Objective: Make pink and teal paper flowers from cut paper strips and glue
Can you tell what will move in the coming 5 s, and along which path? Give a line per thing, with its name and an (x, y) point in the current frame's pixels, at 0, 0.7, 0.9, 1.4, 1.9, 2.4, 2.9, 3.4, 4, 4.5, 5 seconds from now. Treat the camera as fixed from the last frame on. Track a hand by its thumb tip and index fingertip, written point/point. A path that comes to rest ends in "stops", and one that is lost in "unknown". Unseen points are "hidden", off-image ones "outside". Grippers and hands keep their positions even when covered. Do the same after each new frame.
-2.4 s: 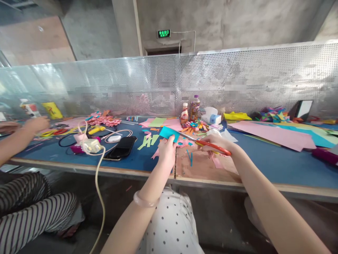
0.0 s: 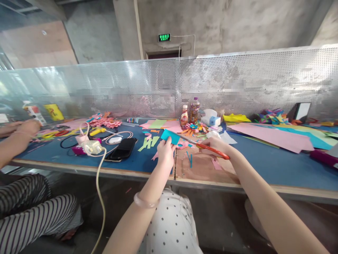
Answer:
scissors with red and yellow handles: (199, 145) (198, 145) (198, 146) (199, 146) (200, 145) (200, 145) (200, 145) (201, 146) (201, 146) (200, 139) (204, 132)
teal paper piece: (170, 136) (170, 136) (170, 137) (171, 136) (174, 138) (174, 137) (175, 138) (175, 138) (175, 138) (159, 138) (191, 145)
left hand: (173, 136)/(171, 137) (172, 136)/(172, 137) (172, 138)/(171, 137) (172, 137)/(172, 136) (176, 137)/(174, 139) (176, 137)/(175, 138) (178, 137)/(176, 138) (177, 137)/(175, 140) (178, 137)/(176, 139) (163, 138)/(163, 140) (194, 146)/(194, 146)

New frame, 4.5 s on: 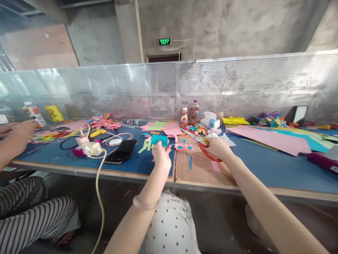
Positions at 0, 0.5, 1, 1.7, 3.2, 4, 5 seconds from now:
scissors with red and yellow handles: (200, 141) (204, 135) (203, 130) (203, 144) (202, 147) stops
teal paper piece: (160, 140) (191, 147) (178, 141) (169, 138) stops
left hand: (163, 140)/(163, 142) (194, 148)/(194, 148) (180, 143)/(180, 143) (171, 140)/(169, 139) stops
right hand: (202, 144)/(206, 146) (205, 139)/(210, 140) (199, 140)/(206, 133) (199, 149)/(205, 153) (199, 152)/(202, 156) (198, 152)/(203, 157) (198, 152)/(207, 158)

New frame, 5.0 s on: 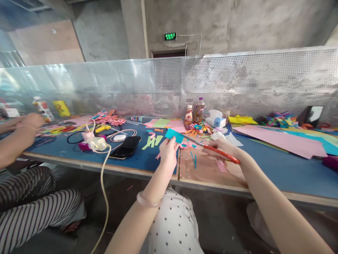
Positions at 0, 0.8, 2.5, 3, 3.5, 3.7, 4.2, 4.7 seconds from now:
right hand: (203, 151)/(212, 157) (204, 153)/(212, 157) (210, 157)/(203, 154) unknown

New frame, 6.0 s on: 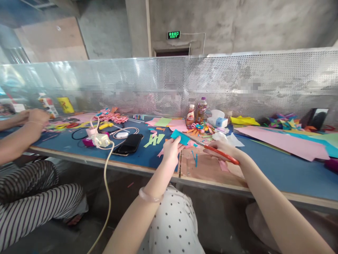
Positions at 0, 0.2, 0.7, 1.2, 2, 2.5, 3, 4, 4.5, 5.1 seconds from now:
teal paper piece: (181, 137) (181, 137) (181, 137) (181, 137) (180, 137) (182, 138) (183, 138) (184, 139) (173, 137) (161, 139)
left hand: (182, 137)/(180, 138) (181, 135)/(179, 138) (180, 135)/(177, 138) (180, 135)/(178, 136) (180, 136)/(178, 137) (181, 136)/(180, 137) (182, 137)/(182, 137) (183, 137)/(182, 137) (171, 136)/(171, 137) (160, 139)/(161, 140)

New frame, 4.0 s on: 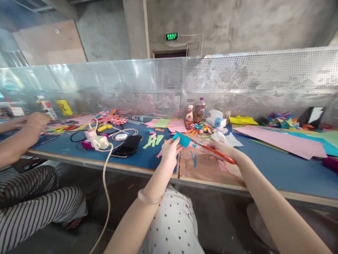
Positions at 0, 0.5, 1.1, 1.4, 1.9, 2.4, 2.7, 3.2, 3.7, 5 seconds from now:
teal paper piece: (182, 140) (171, 138) (160, 141) (159, 139) (159, 139) (159, 139) (163, 140) (179, 139) (200, 137) (199, 137)
thin teal paper strip: hidden hidden hidden hidden (191, 149) (196, 158) stops
left hand: (181, 138)/(181, 137) (170, 137)/(169, 138) (159, 140)/(159, 141) (160, 140)/(160, 141) (160, 141)/(160, 141) (161, 141)/(161, 141) (162, 140)/(162, 140) (176, 138)/(175, 138) (178, 139)/(178, 137) (177, 139)/(176, 140)
right hand: (206, 153)/(210, 156) (208, 148)/(212, 150) (207, 141)/(209, 143) (182, 148)/(181, 148) (188, 143)/(188, 144) (199, 158)/(198, 153) (196, 149)/(197, 152) (183, 137)/(180, 135) (203, 135)/(202, 135) (178, 142)/(178, 143)

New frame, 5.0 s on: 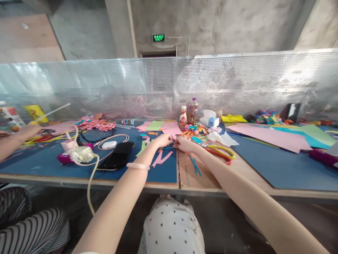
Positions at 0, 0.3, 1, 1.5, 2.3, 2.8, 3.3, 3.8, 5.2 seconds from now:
pink paper flower with teal center: (180, 146) (184, 147) (187, 146) stops
left hand: (173, 143)/(173, 144) (176, 141)/(176, 143) (178, 141)/(177, 141) (177, 139)/(176, 140) (177, 139)/(175, 140) (177, 136)/(176, 137) (178, 137)/(177, 138) (180, 139)/(179, 139) (181, 141)/(179, 142)
right hand: (174, 146)/(175, 147) (180, 144)/(179, 145) (187, 147)/(186, 148) unknown

